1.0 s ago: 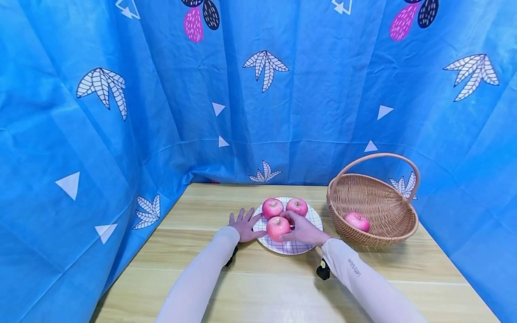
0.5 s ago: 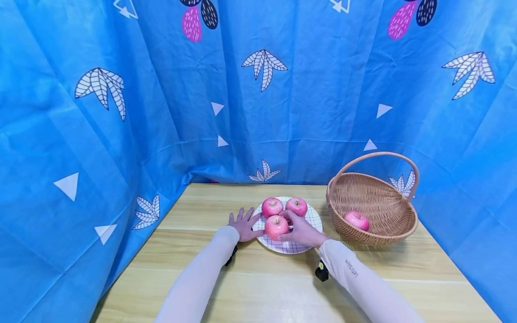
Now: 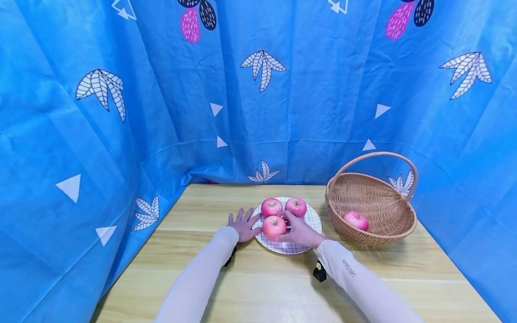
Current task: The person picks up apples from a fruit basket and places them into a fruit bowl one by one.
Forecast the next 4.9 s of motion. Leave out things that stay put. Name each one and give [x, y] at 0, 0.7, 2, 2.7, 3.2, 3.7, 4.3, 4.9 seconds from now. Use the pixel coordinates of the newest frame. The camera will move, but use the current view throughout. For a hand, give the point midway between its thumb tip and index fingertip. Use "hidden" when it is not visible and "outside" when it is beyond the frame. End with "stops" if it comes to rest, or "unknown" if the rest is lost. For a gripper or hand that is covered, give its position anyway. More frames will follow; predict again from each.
right hand: [272, 228] [272, 227] [295, 217] [325, 207] [351, 201] [357, 201] [355, 204] [353, 209]

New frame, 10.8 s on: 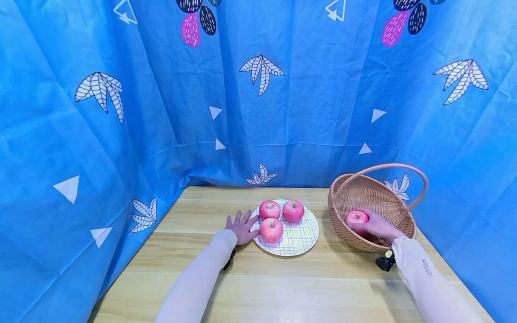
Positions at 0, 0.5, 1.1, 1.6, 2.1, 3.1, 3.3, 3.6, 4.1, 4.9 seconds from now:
pink-red apple: [358, 223] [359, 219] [361, 215] [360, 213] [355, 209] [331, 218] [325, 220] [319, 221] [313, 224] [306, 228]
right hand: [350, 219] [352, 215] [354, 210] [354, 208] [348, 205] [322, 215] [316, 218] [310, 219] [305, 220] [298, 225]

